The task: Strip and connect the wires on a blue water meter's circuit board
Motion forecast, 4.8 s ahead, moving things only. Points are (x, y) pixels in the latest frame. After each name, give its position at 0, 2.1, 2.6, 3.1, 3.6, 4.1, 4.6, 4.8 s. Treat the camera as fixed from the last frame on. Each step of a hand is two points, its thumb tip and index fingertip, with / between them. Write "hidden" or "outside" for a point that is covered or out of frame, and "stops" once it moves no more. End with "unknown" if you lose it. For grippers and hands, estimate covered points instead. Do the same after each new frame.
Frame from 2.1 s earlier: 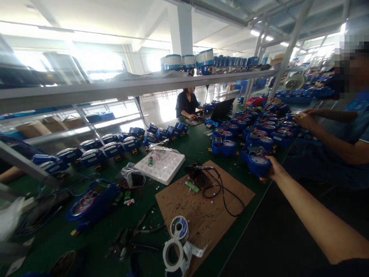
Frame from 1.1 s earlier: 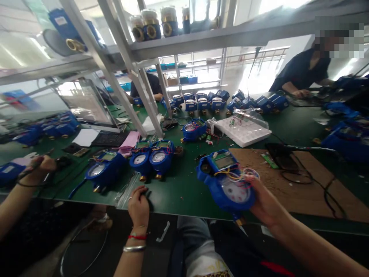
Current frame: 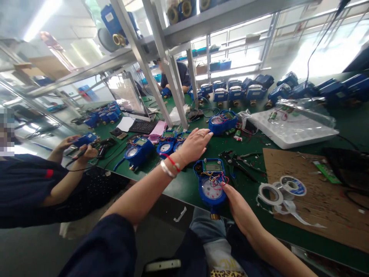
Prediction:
left hand: (205, 149)/(211, 137) (139, 176)/(138, 165) (211, 185)/(211, 177) (202, 179)/(202, 182) (209, 179)/(212, 178) (206, 178)/(209, 178) (208, 184)/(214, 183) (208, 187)/(215, 183)

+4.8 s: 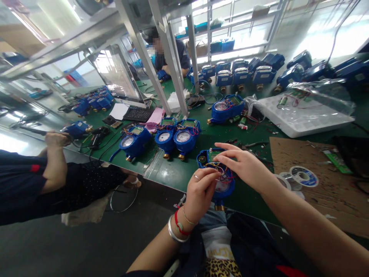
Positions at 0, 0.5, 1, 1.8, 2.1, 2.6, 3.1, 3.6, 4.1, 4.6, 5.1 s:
black and green wire stripper: (241, 151) (241, 151) (241, 151) (254, 151) (256, 181) (253, 183) (254, 183) (253, 187) (268, 182) (253, 180) (248, 182)
left hand: (215, 180)/(223, 176) (219, 175)/(223, 174) (222, 165)/(222, 168) (220, 167)/(222, 168) (219, 165)/(223, 169) (220, 166)/(222, 171) (221, 167)/(223, 171) (221, 167)/(223, 171) (219, 167)/(222, 166) stops
right hand: (219, 156)/(215, 162) (227, 169)/(223, 169) (231, 171)/(227, 164) (265, 159)/(249, 154) (268, 203)/(245, 187) (257, 198)/(242, 191) (258, 200)/(242, 193) (250, 202)/(241, 196) (266, 203)/(247, 185) (255, 201)/(238, 187) (250, 200)/(235, 191)

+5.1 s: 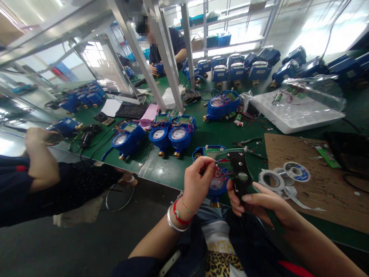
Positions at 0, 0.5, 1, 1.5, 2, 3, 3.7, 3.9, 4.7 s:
black and green wire stripper: (243, 179) (240, 178) (239, 177) (241, 178) (241, 179) (242, 180) (243, 183) (245, 180) (243, 150)
left hand: (215, 164)/(216, 166) (214, 163)/(214, 166) (213, 162)/(214, 166) (215, 163)/(217, 167) (214, 163)/(217, 166) (217, 163)/(219, 166) (216, 165)/(218, 168) (216, 165)/(219, 168) (205, 161)/(206, 166)
right hand: (245, 198)/(231, 189) (244, 199)/(229, 190) (244, 198)/(228, 189) (244, 198)/(228, 189) (243, 200)/(229, 190) (245, 200)/(230, 191) (239, 200)/(233, 197) (238, 198)/(235, 198) (235, 165)/(241, 158)

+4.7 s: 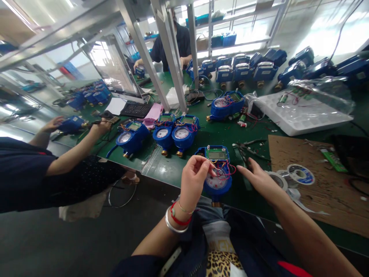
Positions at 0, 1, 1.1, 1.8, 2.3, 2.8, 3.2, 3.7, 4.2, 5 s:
left hand: (208, 161)/(209, 166) (215, 166)/(216, 165) (215, 167)/(216, 166) (220, 166)/(217, 166) (218, 164)/(218, 168) (218, 166)/(220, 170) (215, 168)/(216, 161) (208, 162)/(209, 156) (210, 160)/(207, 158) (214, 158)/(208, 160)
right hand: (237, 166)/(244, 159) (219, 167)/(216, 165) (219, 166)/(218, 164) (219, 168)/(218, 169) (222, 166)/(220, 167) (225, 167)/(220, 167) (227, 168)/(224, 166) (246, 177)/(243, 167) (354, 170)/(353, 157) (262, 113)/(263, 113)

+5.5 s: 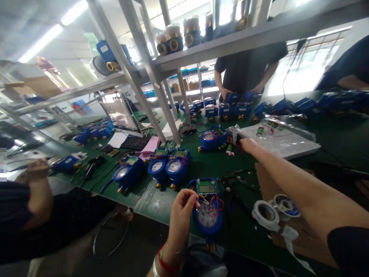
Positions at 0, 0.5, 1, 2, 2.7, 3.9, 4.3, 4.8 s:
small translucent wire sleeve: hidden (223, 159) (200, 194) (199, 195) (199, 198) (207, 193) (203, 199) hidden
left hand: (196, 195)/(196, 197) (197, 197)/(197, 198) (198, 200)/(197, 201) (199, 201)/(198, 197) (198, 201)/(196, 196) (198, 201)/(199, 201) (198, 201)/(199, 201) (201, 203)/(201, 206)
right hand: (234, 142)/(236, 141) (223, 154)/(224, 154) (201, 195)/(202, 193) (201, 196)/(200, 195) (201, 197)/(201, 197) (209, 194)/(210, 196) (207, 203)/(206, 204) (214, 201)/(209, 203)

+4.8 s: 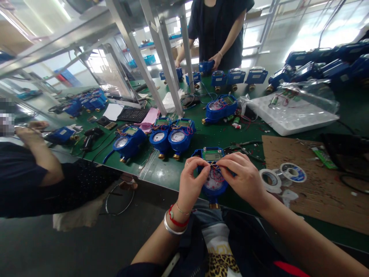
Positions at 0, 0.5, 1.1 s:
right hand: (222, 166)/(217, 167) (247, 170)/(245, 157) (302, 178)/(311, 165)

